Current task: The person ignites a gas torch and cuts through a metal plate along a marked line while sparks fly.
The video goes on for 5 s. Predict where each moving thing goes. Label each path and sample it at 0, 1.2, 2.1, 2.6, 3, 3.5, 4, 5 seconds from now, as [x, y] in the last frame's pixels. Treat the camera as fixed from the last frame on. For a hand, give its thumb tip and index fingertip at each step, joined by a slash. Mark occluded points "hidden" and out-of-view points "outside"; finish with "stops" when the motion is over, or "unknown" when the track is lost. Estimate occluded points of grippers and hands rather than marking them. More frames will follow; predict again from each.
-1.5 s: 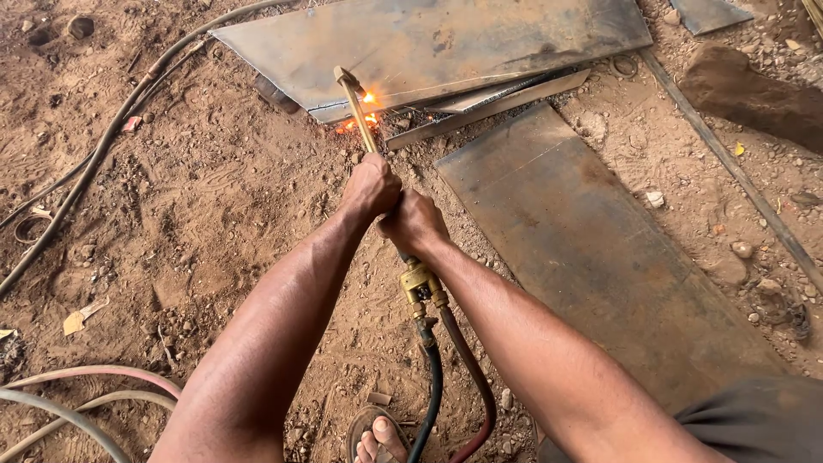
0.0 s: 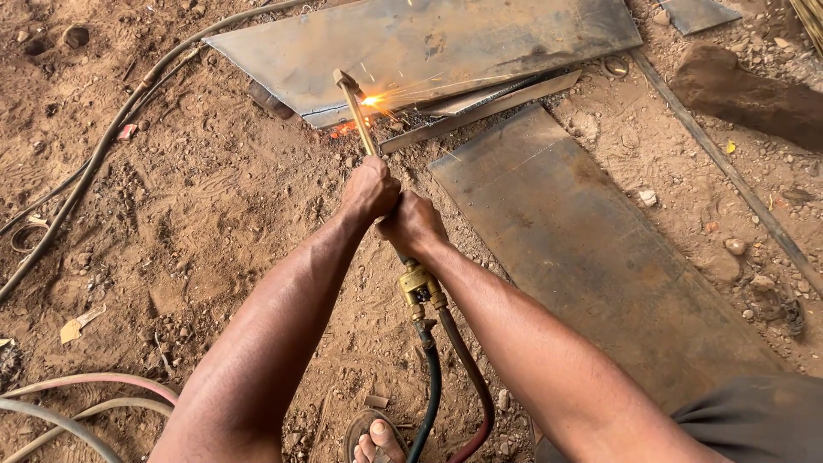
left hand: [384, 175]/[377, 178] [389, 185]/[382, 194] [388, 175]/[381, 180] [387, 189]/[372, 192] [390, 187]/[376, 189] [394, 179]/[383, 184] [392, 192]/[378, 197] [396, 187]/[381, 193]

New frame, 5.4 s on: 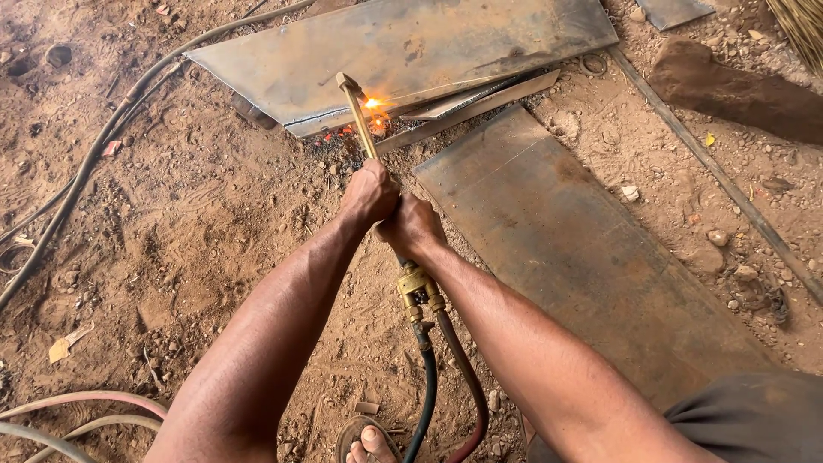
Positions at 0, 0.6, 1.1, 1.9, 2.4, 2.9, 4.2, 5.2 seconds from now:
left hand: [387, 193]/[372, 199] [390, 186]/[376, 194] [388, 189]/[373, 194] [391, 188]/[378, 196] [394, 182]/[384, 189] [394, 188]/[379, 195] [398, 177]/[387, 180] [399, 177]/[391, 180]

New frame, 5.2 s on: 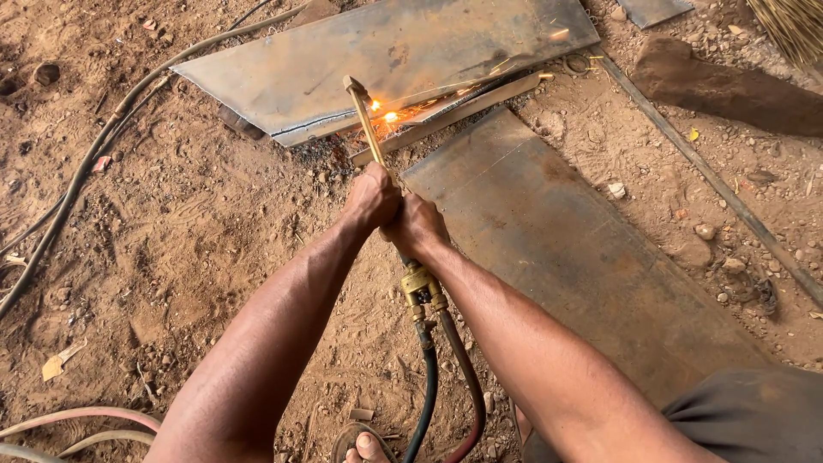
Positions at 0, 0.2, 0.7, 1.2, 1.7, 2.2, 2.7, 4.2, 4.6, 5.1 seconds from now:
brass gas cutting torch with hoses: [377, 154] [377, 154] [378, 154] [380, 154] [381, 154] [382, 152] [385, 153] [327, 124] [398, 124] [391, 160]
left hand: [390, 180]/[382, 183] [390, 180]/[383, 183] [392, 179]/[385, 182] [390, 179]/[385, 182] [392, 180]/[385, 183] [393, 179]/[386, 181] [393, 175]/[389, 179] [364, 142]/[366, 155] [422, 140]/[416, 153] [411, 205]/[402, 196]
right hand: [390, 217]/[400, 225] [389, 215]/[399, 225] [391, 218]/[399, 225] [391, 217]/[401, 224] [393, 217]/[402, 225] [394, 217]/[403, 224] [395, 217]/[403, 224] [351, 184]/[353, 191] [409, 199]/[423, 161] [405, 215]/[413, 223]

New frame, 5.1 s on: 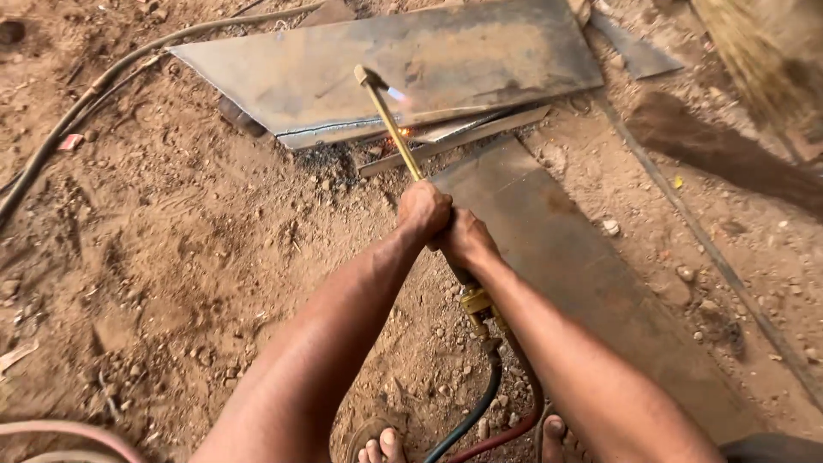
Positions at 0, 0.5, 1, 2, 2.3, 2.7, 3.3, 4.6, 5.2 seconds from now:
right hand: [431, 231]/[436, 240] [432, 232]/[440, 236] [434, 228]/[442, 235] [436, 221]/[440, 230] stops

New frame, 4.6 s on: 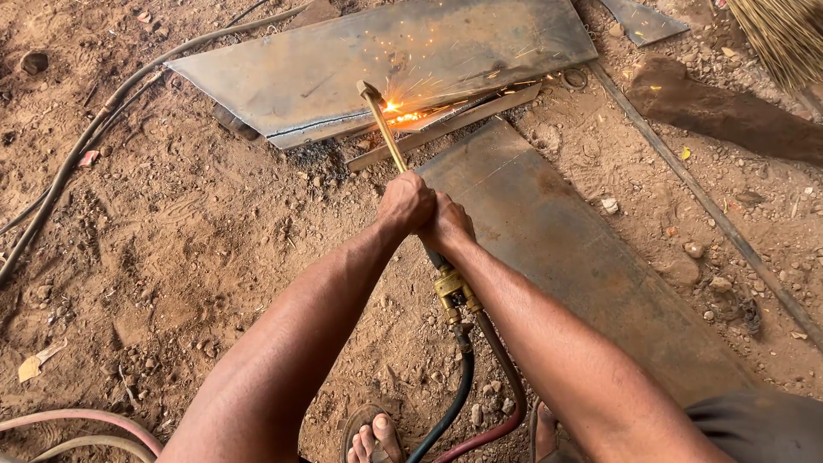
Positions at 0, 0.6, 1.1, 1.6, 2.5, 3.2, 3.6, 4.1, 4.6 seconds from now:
left hand: [421, 201]/[409, 201] [421, 198]/[410, 199] [423, 197]/[411, 198] [419, 199]/[409, 196] [422, 196]/[412, 196] [425, 195]/[415, 196] [426, 192]/[415, 196] stops

